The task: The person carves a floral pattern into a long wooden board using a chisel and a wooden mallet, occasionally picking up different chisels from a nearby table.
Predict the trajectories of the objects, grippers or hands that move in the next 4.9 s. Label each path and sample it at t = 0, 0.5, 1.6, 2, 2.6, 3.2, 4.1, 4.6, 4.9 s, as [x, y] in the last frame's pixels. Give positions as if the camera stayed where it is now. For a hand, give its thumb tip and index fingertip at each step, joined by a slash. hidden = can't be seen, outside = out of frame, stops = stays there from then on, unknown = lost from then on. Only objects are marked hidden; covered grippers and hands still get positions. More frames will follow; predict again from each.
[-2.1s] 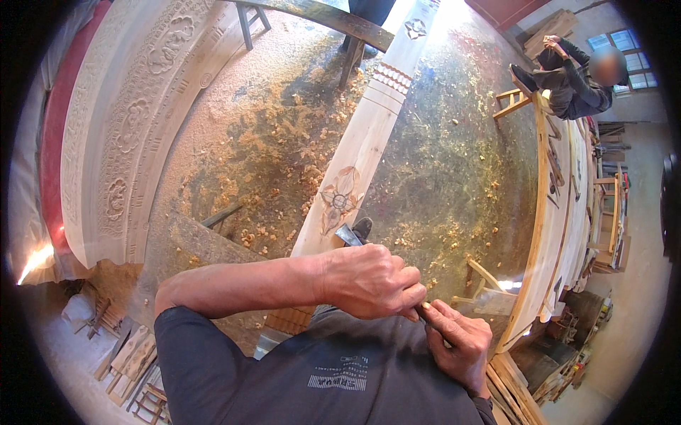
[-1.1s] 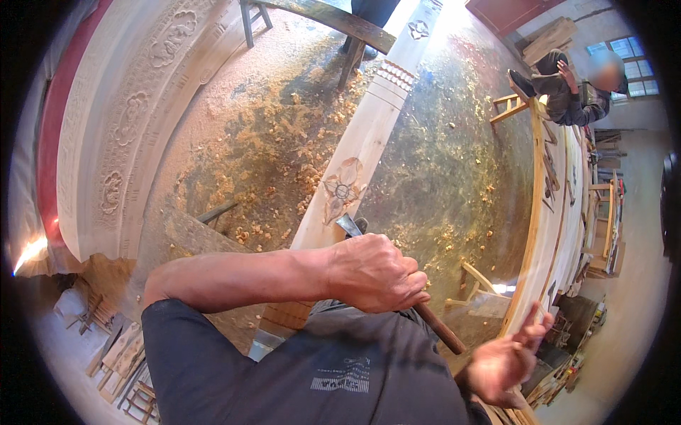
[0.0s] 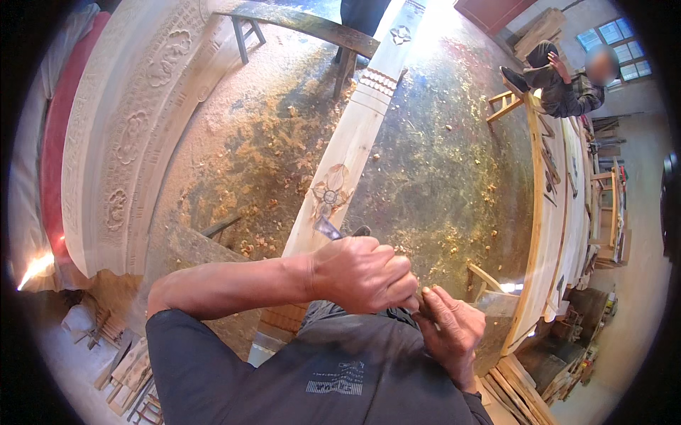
long flat chisel with dark wooden handle: [388, 283] [401, 274] [407, 268] [414, 263] [405, 262] [422, 246] [438, 220] [432, 214] [411, 234]
left hand: [411, 299]/[390, 279] [405, 285]/[410, 270] [410, 277]/[415, 260] [417, 277]/[410, 260] [408, 269]/[416, 252] [391, 266]/[406, 235] [350, 292]/[356, 254] [364, 289]/[373, 244] [348, 309]/[377, 287]
right hand: [416, 313]/[430, 292] [431, 307]/[436, 288] [444, 298]/[443, 275] [524, 292]/[494, 247] [470, 272]/[463, 256] [429, 281]/[432, 265] [437, 259]/[432, 254] [432, 256]/[427, 249] [426, 281]/[420, 266]

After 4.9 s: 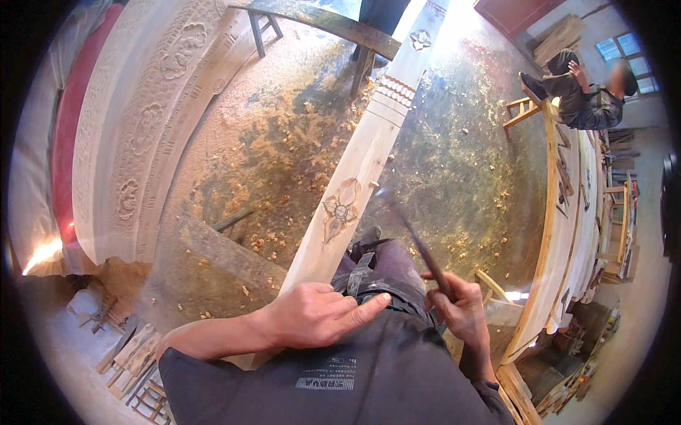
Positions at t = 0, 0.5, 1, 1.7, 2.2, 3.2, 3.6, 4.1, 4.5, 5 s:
long flat chisel with dark wooden handle: [420, 246] [391, 317] [372, 369] [331, 330] [361, 324] [373, 319] [372, 317] [374, 319] stops
left hand: [353, 320]/[383, 301] [344, 290]/[355, 273] [345, 327]/[341, 305] [214, 386]/[270, 340] [345, 417]/[348, 353] [366, 403]/[368, 347] [367, 402]/[364, 344] outside/[341, 396] outside outside
right hand: [431, 295]/[427, 279] [429, 384]/[415, 347] [361, 382]/[363, 374] [331, 346]/[318, 338] [376, 343]/[357, 350] [393, 335]/[384, 333] [393, 334]/[384, 332] [393, 340]/[374, 347] [396, 340]/[372, 348] [407, 338]/[380, 344]

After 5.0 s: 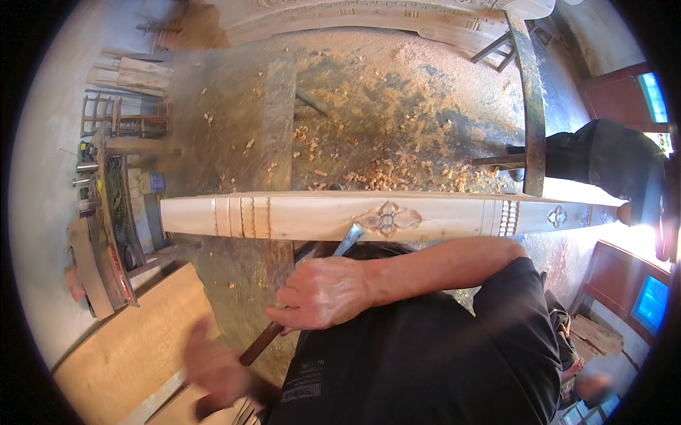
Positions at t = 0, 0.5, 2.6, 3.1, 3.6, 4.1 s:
long flat chisel with dark wooden handle: [302, 295] [310, 296] [319, 300] [315, 300] [305, 298] [327, 301]
left hand: [188, 419]/[172, 341] [220, 402]/[251, 336] [240, 418]/[274, 342] [232, 419]/[259, 344] outside/[205, 353] [246, 415]/[271, 346]
right hand: [296, 327]/[279, 308] [308, 325]/[295, 304] [316, 333]/[296, 315] [309, 337]/[299, 314] [297, 334]/[282, 310] [317, 330]/[294, 315]

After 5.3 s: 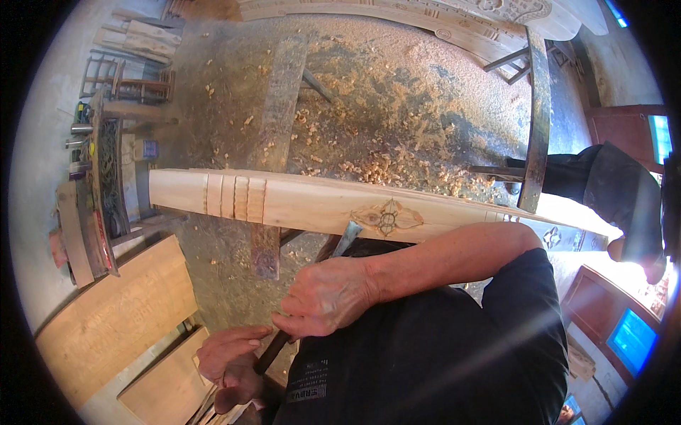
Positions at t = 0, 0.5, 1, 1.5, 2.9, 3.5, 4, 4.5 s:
long flat chisel with dark wooden handle: [308, 297] [304, 301] [313, 296] [313, 305] [308, 304] [323, 308] [324, 313] [413, 307]
left hand: [212, 416]/[244, 342] [212, 416]/[210, 360] [191, 408]/[221, 338] [229, 390]/[275, 318] outside/[202, 356] [186, 412]/[189, 345] [212, 368]/[255, 318] [344, 268]/[334, 242]
right hand: [300, 331]/[283, 313] [301, 334]/[279, 314] [302, 322]/[279, 310] [304, 327]/[301, 315] [302, 335]/[281, 315] [309, 330]/[291, 319] [317, 337]/[296, 328] [385, 323]/[387, 298]

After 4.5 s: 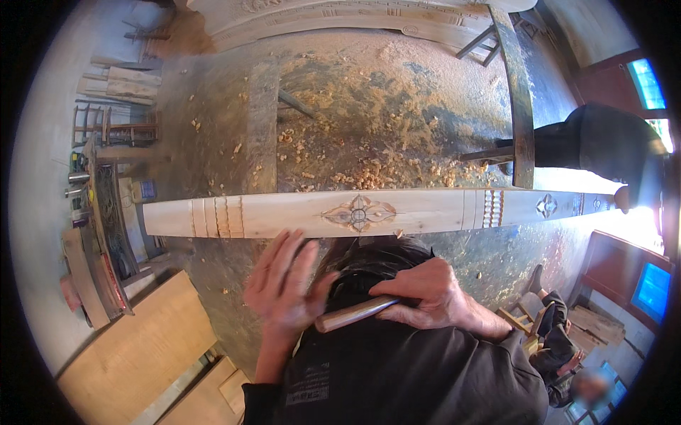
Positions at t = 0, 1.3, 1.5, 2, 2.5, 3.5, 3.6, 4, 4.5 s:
long flat chisel with dark wooden handle: [402, 299] [432, 301] [433, 296] [423, 296] [418, 292] [371, 311] [369, 314] [355, 310] [349, 309]
left hand: [329, 269]/[313, 245] [376, 271]/[367, 256] [378, 268]/[373, 256] [373, 270]/[370, 256] [365, 247]/[351, 215] [275, 206]/[262, 191] [275, 209]/[264, 194] stops
right hand: [376, 318]/[374, 293] [411, 320]/[412, 294] [414, 314]/[413, 290] [408, 310]/[407, 290] [403, 307]/[401, 288] [345, 312]/[351, 291] [342, 314]/[349, 293] [331, 310]/[338, 291] [324, 308]/[331, 291]

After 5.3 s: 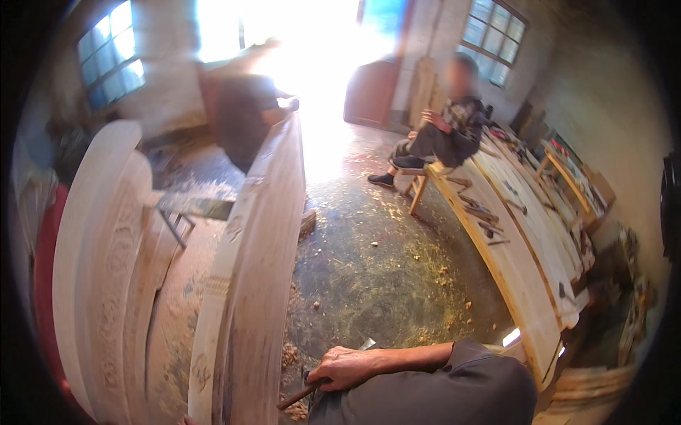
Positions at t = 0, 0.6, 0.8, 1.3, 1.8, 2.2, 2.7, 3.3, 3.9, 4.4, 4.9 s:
long flat chisel with dark wooden handle: [330, 376] [435, 318] [459, 307] [488, 285] [493, 271] [508, 259] [508, 253] [513, 245] stops
flat paddle-shaped wooden mallet: hidden [485, 218] [485, 218] [485, 218] [485, 218] [485, 218] [485, 218] [486, 218] [518, 254] [526, 263] [526, 263]
left hand: [191, 418]/[187, 419] [378, 332]/[373, 327] [414, 305]/[412, 301] [426, 243]/[423, 240] [422, 241]/[419, 237] [445, 249]/[438, 247] [456, 244]/[450, 242] stops
right hand: [326, 388]/[322, 382] [411, 332]/[405, 329] [434, 320]/[428, 314] [472, 300]/[469, 295] [484, 287]/[479, 286] [497, 272]/[497, 273] [499, 268]/[499, 265] [487, 230]/[486, 225] [511, 263]/[513, 268] [504, 254]/[505, 255] [493, 245]/[493, 247]

